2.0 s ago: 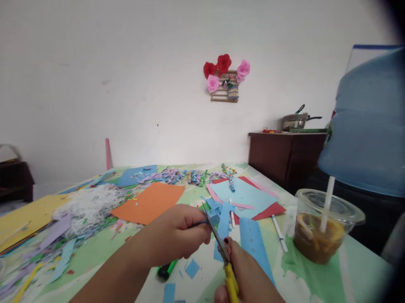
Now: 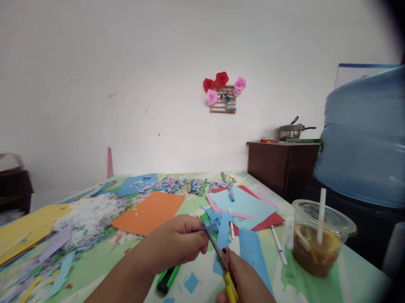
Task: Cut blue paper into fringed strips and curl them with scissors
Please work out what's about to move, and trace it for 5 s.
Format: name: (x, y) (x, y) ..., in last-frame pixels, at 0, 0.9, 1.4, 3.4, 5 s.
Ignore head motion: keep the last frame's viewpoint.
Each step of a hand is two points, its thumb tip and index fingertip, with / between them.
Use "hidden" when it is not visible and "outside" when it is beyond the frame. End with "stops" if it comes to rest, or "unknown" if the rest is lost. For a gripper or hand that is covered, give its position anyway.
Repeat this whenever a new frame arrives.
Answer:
scissors with yellow and red handles: (225, 268) (228, 268) (229, 269) (225, 282) (226, 287)
small blue fringed paper piece: (211, 229) (212, 227) (211, 234) (214, 245) (213, 250)
left hand: (208, 235)/(200, 250) (214, 236)/(201, 259) (209, 246)/(208, 259) (204, 256)/(203, 270) (206, 255)/(204, 274)
right hand: (219, 298)/(214, 257) (217, 293)/(219, 245) (220, 295)/(220, 255) outside/(220, 246) outside/(214, 256)

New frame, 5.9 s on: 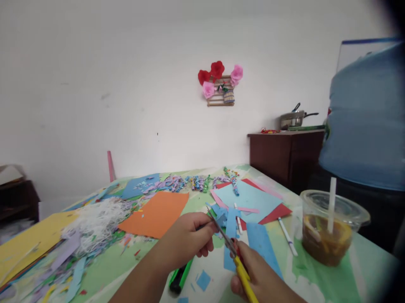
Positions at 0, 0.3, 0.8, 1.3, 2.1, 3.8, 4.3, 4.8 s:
scissors with yellow and red handles: (235, 255) (239, 257) (242, 262) (243, 262) (239, 270) (254, 236) (222, 251) (213, 266)
small blue fringed paper piece: (218, 219) (216, 220) (228, 228) (231, 227) (231, 236) (208, 211) (196, 204) hidden
left hand: (218, 226)/(213, 241) (215, 222)/(208, 241) (222, 226)/(219, 245) (223, 230)/(221, 249) (225, 237)/(220, 257) (210, 212)/(205, 225) (196, 207)/(197, 207) unknown
right hand: (230, 280)/(228, 262) (230, 270)/(227, 237) (230, 291)/(230, 230) (232, 288)/(233, 234) (237, 300)/(226, 249) (241, 246)/(240, 238) (226, 270)/(226, 254) (224, 278)/(219, 263)

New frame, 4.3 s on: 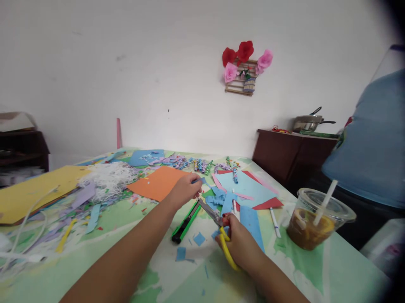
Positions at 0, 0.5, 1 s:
scissors with yellow and red handles: (220, 223) (209, 232) (219, 187)
right hand: (221, 237)/(222, 225) (218, 242)/(214, 232) (218, 192)/(219, 188)

